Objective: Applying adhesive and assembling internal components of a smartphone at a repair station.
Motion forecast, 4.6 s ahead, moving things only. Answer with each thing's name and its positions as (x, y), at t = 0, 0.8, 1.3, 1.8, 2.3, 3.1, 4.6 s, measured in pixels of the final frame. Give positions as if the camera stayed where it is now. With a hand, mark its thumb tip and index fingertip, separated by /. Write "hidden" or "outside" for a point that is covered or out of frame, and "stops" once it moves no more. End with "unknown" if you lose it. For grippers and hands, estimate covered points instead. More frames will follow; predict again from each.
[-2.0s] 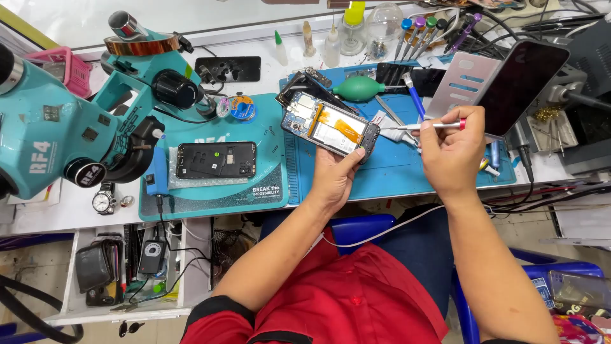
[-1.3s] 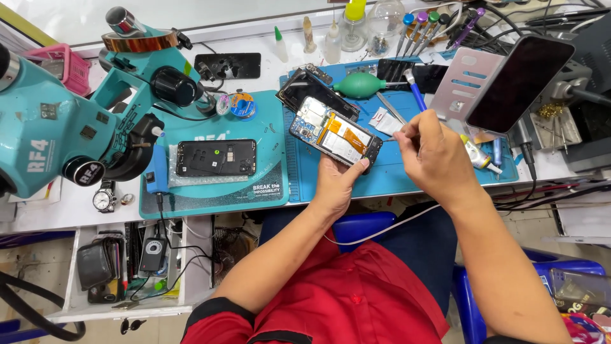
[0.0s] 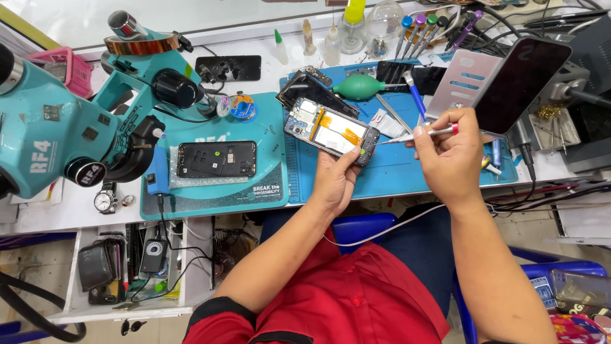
silver precision screwdriver with red cap: (420, 136) (417, 126) (417, 126) (413, 128) (408, 127) (416, 127) (381, 141)
left hand: (361, 146)/(342, 127) (367, 152)/(340, 125) (373, 154)/(348, 128) (374, 158)/(351, 133) (364, 146)/(349, 135) (364, 149)/(350, 138) (363, 146)/(349, 131)
right hand: (425, 128)/(438, 128) (428, 117)/(442, 121) (411, 115)/(426, 123) (396, 122)/(415, 126) (393, 128)/(414, 124) (413, 116)/(424, 122) (384, 140)/(373, 119)

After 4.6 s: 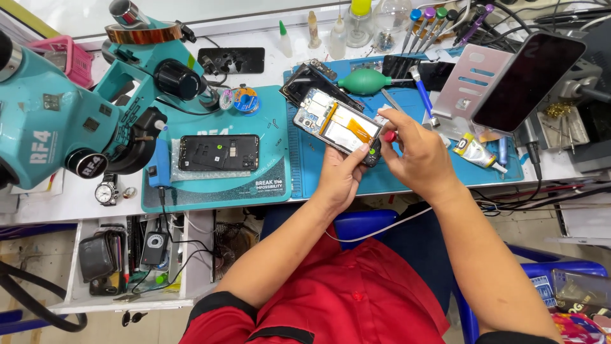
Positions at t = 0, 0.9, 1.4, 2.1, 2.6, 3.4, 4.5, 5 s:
opened smartphone with exposed battery and orange flex cable: (338, 127) (328, 121) (328, 121) (322, 126) (323, 125) (324, 126) (317, 124) (319, 126)
silver precision screwdriver with red cap: (387, 137) (401, 154) (390, 153) (380, 155) (380, 153) (420, 128) (379, 138) (368, 186)
small black speaker cover with green sticker: (373, 149) (366, 133) (366, 133) (360, 137) (361, 134) (363, 135) (355, 132) (359, 132)
left hand: (368, 142)/(354, 126) (346, 130)/(334, 113) (347, 130)/(333, 113) (341, 133)/(327, 118) (343, 129)/(329, 116) (342, 135)/(327, 116) (335, 130)/(320, 114) (338, 133)/(324, 117)
right hand: (389, 136)/(379, 114) (407, 152)/(415, 148) (390, 150)/(397, 150) (385, 159)/(385, 158) (385, 150)/(397, 155) (436, 125)/(445, 119) (381, 138)/(385, 129) (360, 144)/(363, 143)

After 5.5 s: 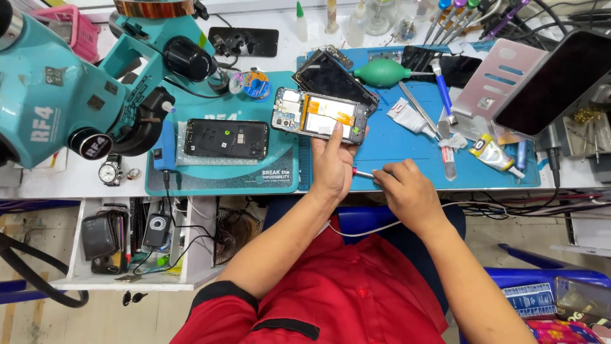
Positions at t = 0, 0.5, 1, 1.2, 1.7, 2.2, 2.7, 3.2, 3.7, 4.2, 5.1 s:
opened smartphone with exposed battery and orange flex cable: (320, 116) (240, 177) (195, 176) (197, 173) (197, 171) (288, 135) (341, 116) (361, 118) (341, 108) stops
silver precision screwdriver with red cap: (370, 176) (405, 153) (405, 153) (405, 153) (405, 153) (405, 153) (405, 153) (405, 153) (405, 153) hidden hidden
flat metal pry tool with red and white label: (447, 153) (447, 153) (447, 153) (447, 153) (447, 153) (447, 152) (455, 159) (490, 133) (446, 144) (435, 143) (431, 131)
small black speaker cover with green sticker: (359, 123) (276, 154) (223, 146) (225, 143) (227, 142) (329, 143) (375, 143) (398, 149) (384, 122) stops
left hand: (338, 123)/(326, 106) (273, 168)/(247, 159) (216, 164)/(209, 157) (217, 160)/(211, 151) (216, 164)/(209, 155) (304, 147)/(279, 124) (363, 138)/(337, 109) (390, 143)/(360, 118) (369, 119)/(340, 102) (366, 113)/(349, 95) (372, 115)/(357, 98)
right hand: (380, 175)/(377, 173) (350, 159)/(347, 149) (267, 177)/(240, 156) (263, 180)/(231, 155) (273, 160)/(255, 133) (459, 157)/(458, 153) (461, 168)/(466, 150) (462, 143)/(467, 139) (424, 130)/(440, 144) (411, 131)/(430, 139) (409, 123)/(424, 129)

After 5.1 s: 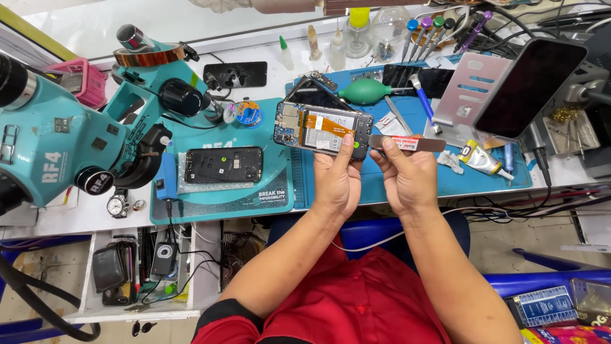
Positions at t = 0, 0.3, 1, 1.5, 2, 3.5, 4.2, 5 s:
opened smartphone with exposed battery and orange flex cable: (323, 131) (316, 130) (311, 134) (313, 141) (324, 155) (338, 153) (269, 179) (240, 190)
flat metal pry tool with red and white label: (408, 143) (416, 153) (392, 162) (390, 161) (372, 169) (366, 164) (350, 150) (314, 136)
left hand: (348, 133)/(334, 119) (343, 131)/(328, 117) (339, 137)/(329, 121) (343, 144)/(341, 131) (347, 158)/(352, 141) (356, 154)/(371, 147) (278, 178)/(286, 162) (256, 196)/(242, 173)
right hand: (386, 138)/(401, 142) (394, 142)/(413, 151) (371, 150)/(388, 161) (367, 150)/(384, 163) (366, 151)/(369, 168) (374, 158)/(379, 146) (356, 147)/(355, 152) (332, 151)/(321, 133)

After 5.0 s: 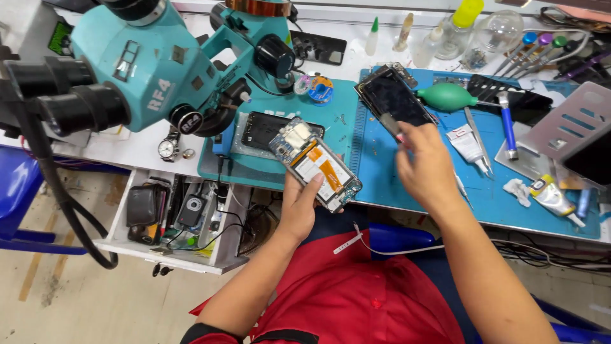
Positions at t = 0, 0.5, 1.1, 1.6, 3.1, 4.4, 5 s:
opened smartphone with exposed battery and orange flex cable: (316, 164) (392, 151) (414, 167) (426, 168) (433, 169) (436, 169) (446, 170)
flat metal pry tool with red and white label: (394, 128) (473, 132) stops
left hand: (333, 175)/(320, 148) (395, 163)/(390, 156) (425, 163)/(418, 168) (425, 142)/(425, 172) (429, 148)/(428, 176) (432, 153)/(422, 181) (447, 159)/(430, 185)
right hand: (404, 148)/(399, 127) (458, 160)/(459, 148) (548, 129)/(500, 142) (555, 132)/(499, 141) (562, 137)/(508, 152) (570, 151)/(523, 167) (542, 155)/(500, 172)

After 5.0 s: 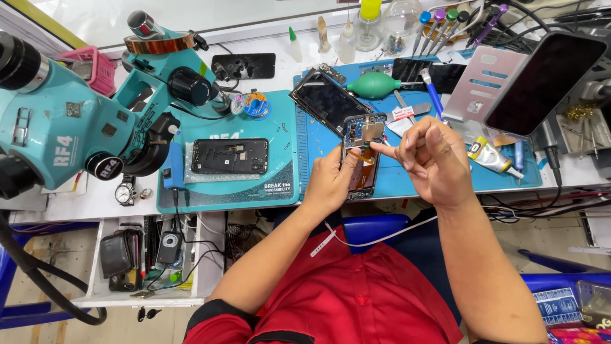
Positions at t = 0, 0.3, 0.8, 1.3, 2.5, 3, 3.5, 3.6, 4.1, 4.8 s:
opened smartphone with exposed battery and orange flex cable: (362, 157) (362, 158) (366, 164) (365, 158) (365, 158) (364, 156) (365, 155) (364, 158) (368, 158) (343, 126)
left hand: (358, 147)/(354, 174) (355, 146)/(351, 174) (359, 150)/(354, 178) (360, 147)/(354, 176) (360, 143)/(361, 167) (359, 145)/(359, 171) (365, 151)/(358, 171) (365, 150)/(359, 174) (364, 142)/(362, 169) (369, 139)/(347, 123)
right hand: (435, 125)/(411, 148) (430, 130)/(408, 150) (423, 132)/(401, 153) (440, 129)/(414, 150) (443, 120)/(416, 143) (446, 124)/(418, 145) (419, 131)/(404, 149) (425, 127)/(407, 147) (440, 114)/(417, 138) (477, 120)/(453, 147)

